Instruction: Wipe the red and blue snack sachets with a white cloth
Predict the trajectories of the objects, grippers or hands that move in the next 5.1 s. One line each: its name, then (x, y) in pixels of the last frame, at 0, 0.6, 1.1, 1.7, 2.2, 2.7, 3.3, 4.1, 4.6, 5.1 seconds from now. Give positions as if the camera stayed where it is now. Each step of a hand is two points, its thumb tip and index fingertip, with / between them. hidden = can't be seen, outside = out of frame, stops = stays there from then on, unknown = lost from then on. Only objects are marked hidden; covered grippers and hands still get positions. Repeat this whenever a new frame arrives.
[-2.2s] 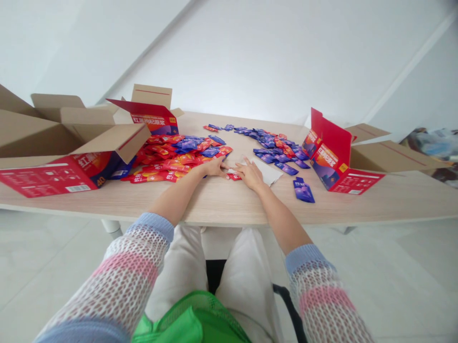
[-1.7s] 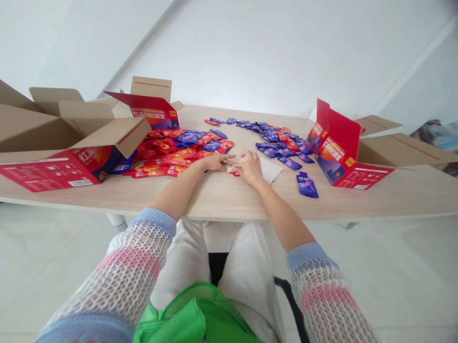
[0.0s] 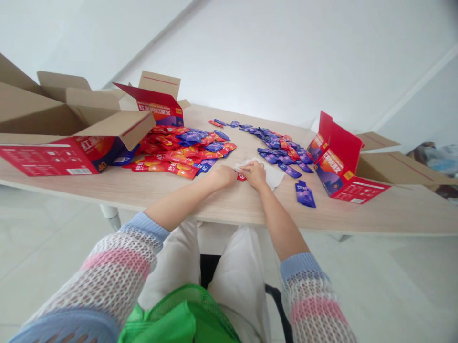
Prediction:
white cloth: (273, 175) (283, 179) (272, 174) (265, 156) (242, 159) (262, 175) (282, 183) (261, 174) (277, 177) (264, 177)
red snack sachet: (241, 176) (247, 175) (248, 177) (252, 168) (234, 169) (228, 174) (236, 169) (228, 175) (236, 171) (227, 173)
left hand: (234, 179)/(236, 178) (240, 178)/(233, 174) (246, 181)/(241, 178) (243, 178)/(242, 176) (231, 166)/(234, 168) (227, 171)/(234, 171) (227, 167)/(232, 168) (227, 172)/(232, 173) (228, 168)/(232, 170) (229, 168)/(236, 171)
right hand: (240, 169)/(241, 167) (257, 164)/(258, 163) (245, 169)/(244, 167) (266, 155)/(265, 152) (241, 163)/(240, 155) (233, 171)/(230, 166) (255, 167)/(255, 166) (232, 169)/(231, 168) (250, 167)/(249, 166) (234, 172)/(229, 168)

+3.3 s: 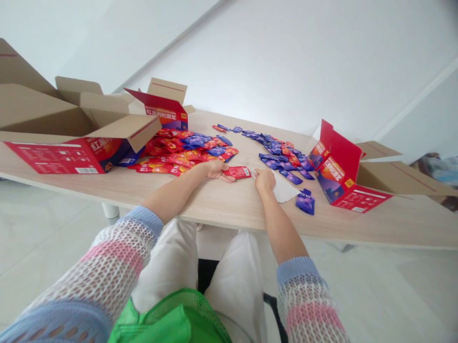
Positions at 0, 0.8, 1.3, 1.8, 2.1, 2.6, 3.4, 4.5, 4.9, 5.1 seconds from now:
white cloth: (283, 189) (262, 179) (278, 182) (265, 182) (268, 183) (282, 189) (264, 182) (276, 185) stops
red snack sachet: (238, 173) (230, 179) (237, 175) (229, 177) (229, 177) (239, 174) (229, 176) (235, 172) (212, 124) hidden
left hand: (229, 171)/(233, 172) (229, 176)/(234, 177) (230, 171)/(234, 174) (231, 172)/(237, 175) (231, 172)/(237, 173) (230, 171)/(237, 172) (230, 173)/(237, 174) (239, 172)/(241, 174) (211, 124)/(207, 123) (207, 128)/(206, 130)
right hand: (257, 172)/(257, 170) (234, 173)/(232, 172) (251, 172)/(251, 170) (236, 176)/(231, 172) (237, 178)/(232, 174) (255, 174)/(254, 167) (234, 175)/(231, 171) (247, 173)/(247, 169) (247, 176)/(246, 172) (247, 176)/(245, 173)

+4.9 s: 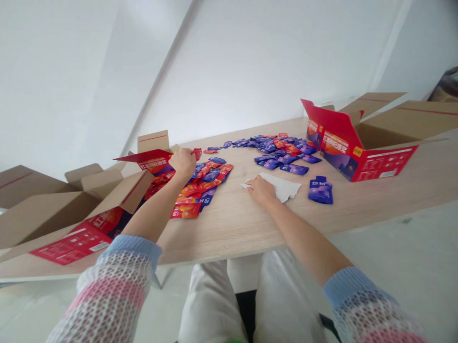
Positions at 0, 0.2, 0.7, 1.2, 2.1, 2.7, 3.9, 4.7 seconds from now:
white cloth: (281, 188) (280, 188) (272, 192) (273, 189) (261, 170) (266, 188) (276, 186) (263, 186)
blue snack sachet: hidden hidden hidden (260, 156) (238, 178) hidden (235, 192) (234, 196)
left hand: (193, 155)/(190, 156) (193, 159)/(194, 161) (205, 158)/(201, 159) (261, 155)/(260, 151) (226, 177)/(230, 173) (241, 204)/(234, 206) (236, 202)/(231, 205) (226, 201)/(237, 198)
right hand: (249, 188)/(246, 184) (248, 188)/(246, 185) (245, 189)/(243, 185) (244, 189)/(245, 182) (261, 166)/(267, 165) (234, 195)/(233, 195) (241, 188)/(241, 183) (231, 192)/(231, 189)

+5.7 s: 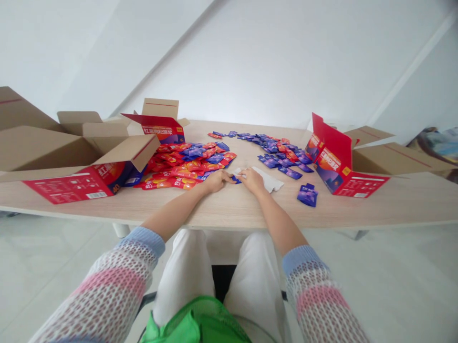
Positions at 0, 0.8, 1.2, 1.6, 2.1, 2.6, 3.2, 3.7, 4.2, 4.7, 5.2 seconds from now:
white cloth: (269, 181) (271, 182) (275, 182) (282, 185) (262, 180) (278, 183) (264, 180) (278, 184) (267, 179) (278, 183) (267, 182)
right hand: (238, 176)/(239, 175) (241, 176)/(240, 174) (243, 175)/(244, 173) (252, 172)/(252, 171) (236, 178)/(233, 176) (250, 174)/(249, 171) (236, 180)/(236, 170) (250, 174)/(250, 171) (241, 176)/(239, 170) (250, 174)/(249, 171) (240, 174)/(240, 164)

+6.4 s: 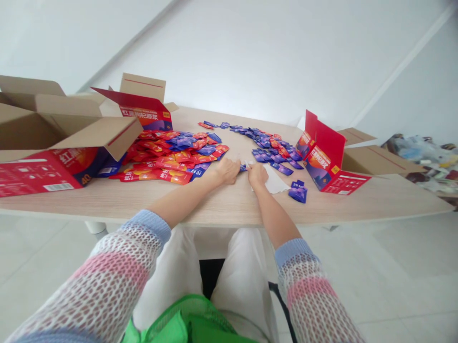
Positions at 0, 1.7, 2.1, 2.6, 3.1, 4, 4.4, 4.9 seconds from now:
white cloth: (276, 181) (269, 180) (272, 180) (266, 179) (277, 182) (259, 179) (273, 178) (265, 179)
blue snack sachet: (243, 168) hidden (235, 172) (231, 174) (236, 173) (231, 178) (233, 173) (235, 174)
right hand: (248, 168)/(249, 166) (245, 169)/(243, 167) (251, 161)/(249, 156) (237, 171)/(234, 165) (252, 167)/(251, 162) (234, 178)/(229, 173) (245, 178)/(239, 174) (246, 165)/(244, 160)

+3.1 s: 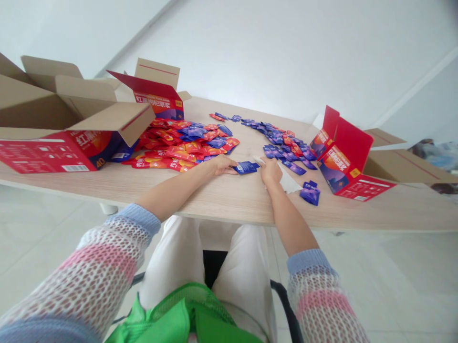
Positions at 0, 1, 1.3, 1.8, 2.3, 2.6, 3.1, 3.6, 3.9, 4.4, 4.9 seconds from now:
white cloth: (288, 181) (269, 176) (285, 176) (276, 177) (287, 180) (289, 182) (271, 174) (285, 179) (282, 177) (272, 177) (295, 184)
right hand: (263, 163)/(262, 158) (243, 173)/(238, 167) (255, 174)/(249, 169) (257, 161)/(255, 156) (252, 167)/(252, 164) (259, 164)/(260, 162) (239, 168)/(236, 161) (252, 164)/(254, 161) (248, 164)/(250, 160) (242, 175)/(239, 170) (262, 168)/(261, 163)

